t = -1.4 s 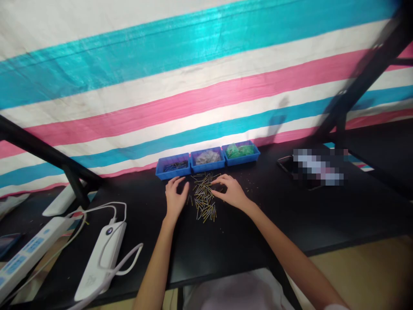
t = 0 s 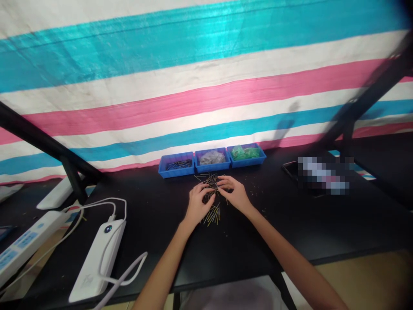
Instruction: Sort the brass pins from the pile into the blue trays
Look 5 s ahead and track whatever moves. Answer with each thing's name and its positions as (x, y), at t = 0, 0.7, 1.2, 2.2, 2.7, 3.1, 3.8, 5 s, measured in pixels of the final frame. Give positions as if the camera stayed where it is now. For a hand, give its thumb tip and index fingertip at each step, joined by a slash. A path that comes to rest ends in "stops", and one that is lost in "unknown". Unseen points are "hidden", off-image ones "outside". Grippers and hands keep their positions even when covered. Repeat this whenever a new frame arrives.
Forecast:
left hand: (213, 195)/(215, 191) (214, 195)/(215, 191) (214, 198)/(216, 193) (216, 194)/(216, 193) (211, 191)/(212, 189) (215, 193)/(214, 192) (183, 164)/(182, 161) (201, 185)/(201, 182)
right hand: (220, 188)/(218, 178) (219, 188)/(215, 185) (222, 192)/(221, 191) (217, 190)/(214, 188) (218, 189)/(216, 190) (217, 196)/(216, 198) (220, 195)/(217, 193) (222, 198)/(220, 193)

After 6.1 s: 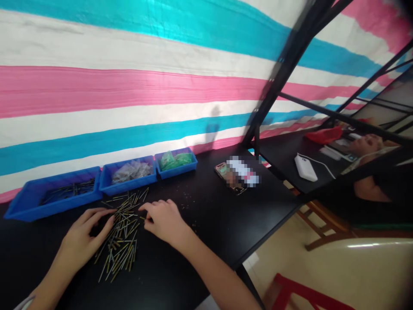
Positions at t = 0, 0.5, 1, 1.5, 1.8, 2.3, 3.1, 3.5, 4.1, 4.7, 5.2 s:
brass pin: hidden (133, 211) (129, 213) (124, 219) (123, 220) (121, 218) (122, 217) (61, 198) hidden hidden hidden
left hand: (114, 220)/(116, 212) (127, 224)/(128, 215) (127, 219)/(124, 216) (123, 224)/(121, 222) (122, 224)/(120, 222) (120, 224)/(117, 222) (116, 224)/(117, 219) (65, 200)/(51, 186) (112, 223)/(113, 206) (120, 225)/(122, 214) (121, 227)/(122, 215)
right hand: (146, 221)/(140, 212) (137, 216)/(134, 203) (132, 217)/(128, 199) (127, 221)/(128, 218) (124, 228)/(124, 225) (123, 220)/(124, 218) (129, 216)/(130, 216) (131, 220)/(125, 221) (153, 198)/(150, 196) (134, 233)/(139, 213) (137, 231)/(136, 223)

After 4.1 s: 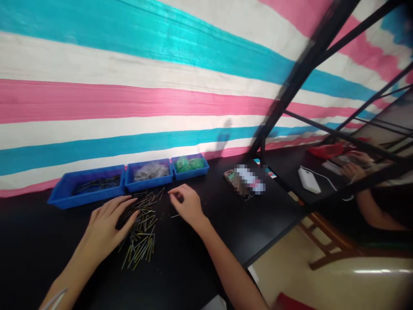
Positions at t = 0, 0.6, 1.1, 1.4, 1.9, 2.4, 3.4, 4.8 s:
brass pin: hidden hidden hidden hidden hidden (151, 219) (148, 209) (144, 211)
left hand: (137, 214)/(137, 199) (141, 218)/(141, 209) (141, 220)/(141, 210) (142, 222)/(143, 211) (150, 223)/(150, 216) (145, 216)/(146, 214) (146, 215)/(146, 212) (138, 214)/(138, 212)
right hand: (173, 196)/(169, 194) (154, 225)/(158, 208) (157, 225)/(155, 217) (159, 222)/(156, 217) (152, 233)/(154, 220) (155, 223)/(159, 220) (150, 214)/(146, 208) (156, 212)/(154, 212)

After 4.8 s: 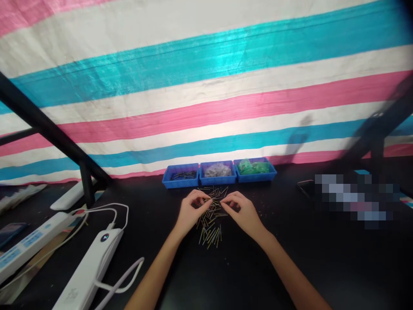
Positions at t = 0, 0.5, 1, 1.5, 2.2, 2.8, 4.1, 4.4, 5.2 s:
brass pin: (215, 201) (184, 174) hidden hidden hidden hidden hidden hidden hidden
left hand: (211, 201)/(210, 200) (185, 177)/(180, 168) (216, 221)/(209, 189) (221, 228)/(216, 192) (218, 203)/(219, 201) (219, 201)/(219, 201) (222, 207)/(222, 206) (217, 201)/(218, 201) (223, 209)/(222, 206)
right hand: (224, 204)/(222, 204) (226, 207)/(223, 207) (223, 222)/(221, 204) (221, 217)/(222, 216) (223, 202)/(222, 204) (217, 208)/(215, 213) (223, 201)/(221, 201) (222, 202)/(222, 204) (220, 205)/(218, 203)

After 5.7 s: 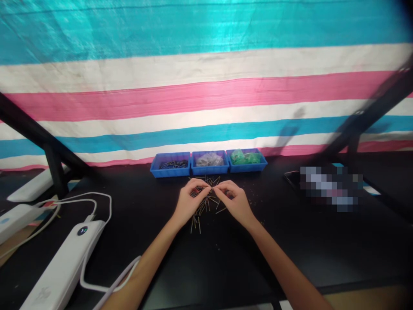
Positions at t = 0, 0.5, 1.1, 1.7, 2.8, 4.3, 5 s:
brass pin: (212, 188) (211, 187) (211, 195) (198, 184) hidden hidden hidden
left hand: (210, 189)/(209, 189) (208, 187)/(208, 189) (212, 200)/(211, 199) (198, 185)/(197, 184) (194, 194)/(194, 194) (202, 233)/(202, 204) (208, 214)/(207, 193)
right hand: (216, 190)/(214, 190) (216, 191)/(213, 192) (213, 193)/(211, 194) (215, 195)/(213, 193) (219, 207)/(220, 202) (226, 203)/(225, 199) (226, 197)/(223, 196)

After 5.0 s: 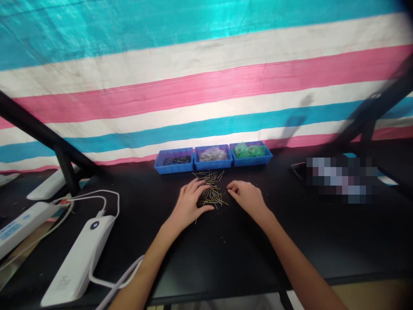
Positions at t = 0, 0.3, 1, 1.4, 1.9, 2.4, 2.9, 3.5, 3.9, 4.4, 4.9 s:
brass pin: hidden hidden (216, 192) (212, 194) (211, 196) (211, 189) (211, 191) (206, 190) (209, 191) (210, 188) (208, 186)
left hand: (213, 208)/(211, 187) (198, 223)/(198, 185) (211, 197)/(211, 187) (216, 199)/(215, 199) (212, 195)/(213, 193) (208, 192)/(209, 189) (213, 198)/(213, 195) (206, 190)/(204, 190) (208, 192)/(207, 191) (209, 195)/(207, 190) (206, 190)/(202, 184)
right hand: (231, 190)/(228, 190) (230, 187)/(226, 188) (220, 193)/(218, 193) (214, 194)/(212, 193) (211, 201)/(210, 203) (214, 192)/(213, 191) (212, 191)/(211, 191) (208, 196)/(206, 191) (210, 197)/(208, 192) (213, 189)/(211, 187) (214, 189)/(211, 187)

